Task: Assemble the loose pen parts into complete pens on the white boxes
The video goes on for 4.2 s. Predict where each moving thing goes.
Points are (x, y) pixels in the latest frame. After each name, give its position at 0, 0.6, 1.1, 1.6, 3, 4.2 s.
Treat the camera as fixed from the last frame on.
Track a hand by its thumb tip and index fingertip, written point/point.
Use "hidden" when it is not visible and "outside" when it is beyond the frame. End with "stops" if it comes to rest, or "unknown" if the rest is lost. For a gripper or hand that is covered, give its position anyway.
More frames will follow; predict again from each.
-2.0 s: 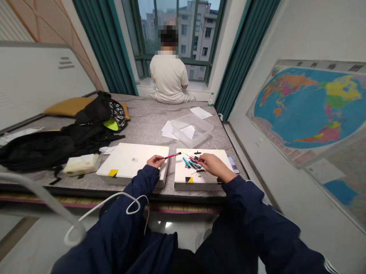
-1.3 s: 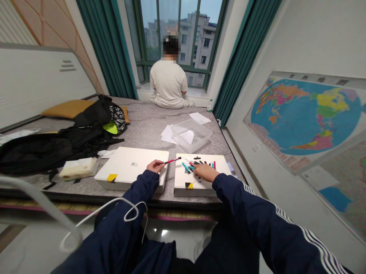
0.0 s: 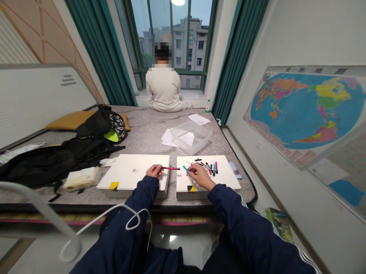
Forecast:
right hand: (191, 172)/(189, 172) (183, 170)/(181, 168) (180, 174)/(178, 174) (179, 176)/(179, 174) (184, 170)/(182, 175) (184, 172)/(184, 173)

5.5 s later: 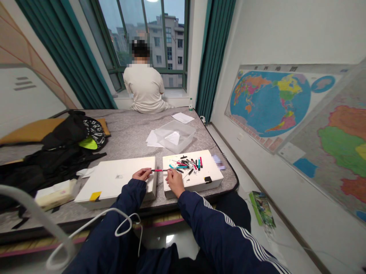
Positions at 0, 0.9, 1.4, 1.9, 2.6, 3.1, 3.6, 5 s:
red pen with black grip: (158, 170) (116, 173) (120, 173) (125, 173) stops
wider white box: (118, 180) (118, 180) (118, 180) (126, 178) (132, 176) stops
left hand: (152, 171)/(151, 169) (115, 181)/(112, 180) unknown
right hand: (168, 171)/(166, 171) (169, 174)/(166, 173) (170, 174)/(167, 173) (218, 173)/(222, 167) (215, 172)/(219, 167) (216, 173)/(218, 168) (216, 173)/(219, 168) (178, 172)/(177, 171)

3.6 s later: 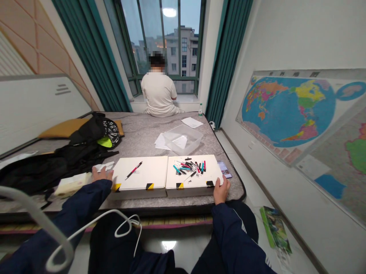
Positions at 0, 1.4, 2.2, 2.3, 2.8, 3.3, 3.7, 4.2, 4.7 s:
teal pen barrel: hidden (172, 164) (159, 165) (159, 164) (159, 166) stops
left hand: (114, 170)/(107, 167) (170, 167)/(171, 165) (162, 164)/(159, 165) (163, 165)/(160, 164) (165, 168)/(158, 160) (163, 166)/(159, 163) stops
right hand: (219, 180)/(224, 175) (181, 175)/(180, 174) (176, 173)/(174, 171) (175, 173)/(174, 170) (168, 181)/(167, 181) (198, 168)/(197, 169) (190, 181)/(189, 181) (196, 169)/(196, 166) (188, 160)/(188, 160)

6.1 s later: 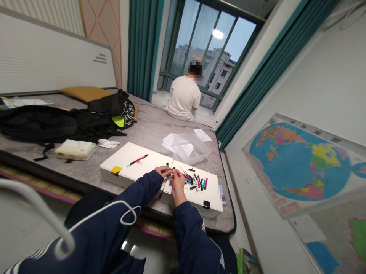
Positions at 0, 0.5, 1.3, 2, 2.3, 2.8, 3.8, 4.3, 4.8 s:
right hand: (173, 170)/(173, 169) (177, 172)/(175, 173) (179, 174)/(176, 173) (176, 172)/(169, 182) (175, 172)/(169, 179) (173, 173)/(171, 175) (172, 173)/(167, 181) stops

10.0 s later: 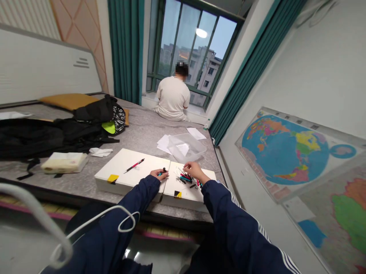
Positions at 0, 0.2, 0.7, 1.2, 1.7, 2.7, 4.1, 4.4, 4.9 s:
thin pen refill: hidden hidden hidden hidden hidden hidden (179, 172) (179, 168) (173, 154)
right hand: (185, 169)/(185, 168) (181, 177)/(179, 175) (177, 178)/(175, 179) (175, 168)/(174, 167) (169, 168)/(169, 167) (180, 177)/(180, 178) (180, 174)/(179, 174) (180, 167)/(180, 168) (174, 151)/(175, 152)

